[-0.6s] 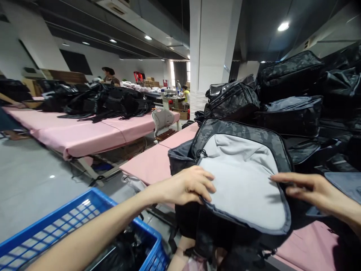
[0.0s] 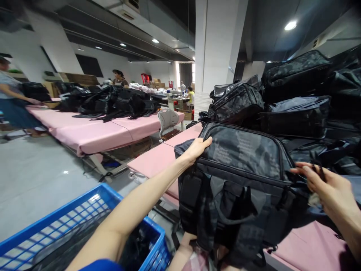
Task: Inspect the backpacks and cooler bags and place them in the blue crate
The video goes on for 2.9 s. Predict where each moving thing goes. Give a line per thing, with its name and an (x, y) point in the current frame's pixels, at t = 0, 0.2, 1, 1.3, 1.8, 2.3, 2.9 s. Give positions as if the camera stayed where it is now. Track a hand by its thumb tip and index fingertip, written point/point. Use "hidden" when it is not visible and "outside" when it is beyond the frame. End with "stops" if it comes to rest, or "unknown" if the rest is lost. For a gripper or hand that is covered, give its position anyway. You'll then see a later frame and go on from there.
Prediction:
black camouflage cooler backpack: (234, 194) (237, 196) (248, 195) (251, 193) (251, 193) (249, 196) (251, 193)
small black thread snips: (319, 170) (301, 198) outside (345, 205) (357, 215) hidden hidden
left hand: (216, 137)/(211, 149) (216, 137)/(212, 147) (237, 136)/(232, 140) (259, 158)/(258, 147) (284, 181)/(281, 182) stops
right hand: (302, 170)/(296, 169) (289, 189)/(294, 184) (348, 213)/(348, 218) (332, 198)/(329, 203) (334, 211)/(346, 202) (316, 211)/(318, 204) (317, 212)/(319, 205)

